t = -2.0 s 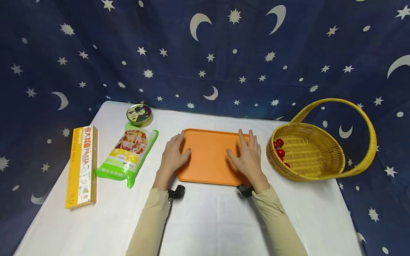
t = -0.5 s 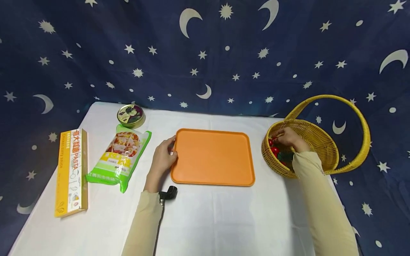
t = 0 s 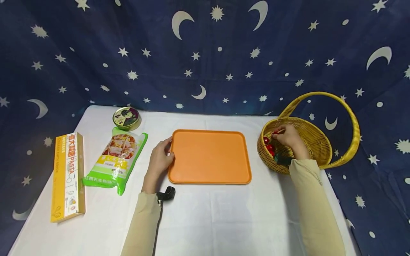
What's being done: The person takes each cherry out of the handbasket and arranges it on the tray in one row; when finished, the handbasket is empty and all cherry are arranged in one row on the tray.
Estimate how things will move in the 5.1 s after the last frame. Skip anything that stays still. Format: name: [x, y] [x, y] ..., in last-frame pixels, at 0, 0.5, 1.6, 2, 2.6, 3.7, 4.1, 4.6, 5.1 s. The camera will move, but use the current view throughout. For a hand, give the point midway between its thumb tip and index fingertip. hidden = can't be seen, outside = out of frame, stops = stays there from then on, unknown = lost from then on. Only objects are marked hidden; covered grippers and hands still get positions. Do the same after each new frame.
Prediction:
red cherry: [277, 132] [275, 133] [209, 138] [192, 134] [188, 134] stops
right hand: [276, 134] [274, 131] [210, 138] [193, 135] [191, 134] [262, 125] [280, 138] [276, 146] [275, 147]

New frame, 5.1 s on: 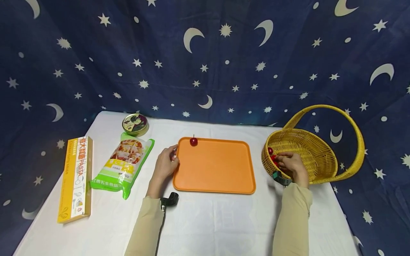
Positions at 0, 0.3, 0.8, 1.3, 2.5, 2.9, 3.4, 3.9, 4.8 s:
red cherry: [274, 158] [274, 158] [274, 158] [272, 152] [227, 136] [206, 142] [202, 143] stops
right hand: [279, 157] [279, 159] [277, 160] [279, 158] [228, 137] [206, 143] [202, 144] [204, 144] [267, 136]

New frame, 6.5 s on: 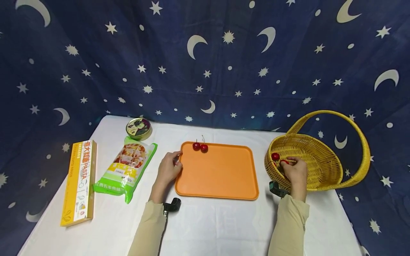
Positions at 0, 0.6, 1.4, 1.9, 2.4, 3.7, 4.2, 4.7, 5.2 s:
red cherry: [284, 163] [249, 144] [212, 148] stops
red cherry: [275, 156] [275, 156] [275, 156] [275, 156] [275, 156] [275, 156] [276, 158] [281, 160] [273, 142]
right hand: [287, 162] [251, 142] [212, 147] [225, 143] [269, 139] [282, 157] [275, 161] [282, 159] [273, 141]

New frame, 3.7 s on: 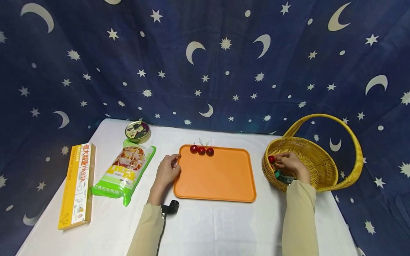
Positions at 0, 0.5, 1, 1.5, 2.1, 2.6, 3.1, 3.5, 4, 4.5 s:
red cherry: [272, 159] [273, 160] [278, 163] [270, 144] [221, 150] [217, 151] stops
right hand: [278, 159] [272, 163] [279, 161] [270, 143] [224, 150] [220, 151] [228, 148] [250, 141] [277, 149] [278, 160]

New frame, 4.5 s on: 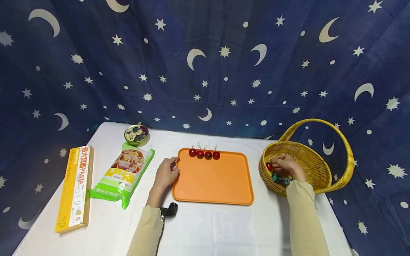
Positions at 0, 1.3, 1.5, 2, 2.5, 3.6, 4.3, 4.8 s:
red cherry: [269, 166] [274, 151] [259, 148] [227, 154] stops
red cherry: [279, 182] [279, 182] [279, 182] [279, 182] [279, 182] hidden hidden [270, 162]
right hand: [274, 163] [275, 149] [261, 146] [229, 153] [227, 154] [276, 151] [271, 165] [269, 157]

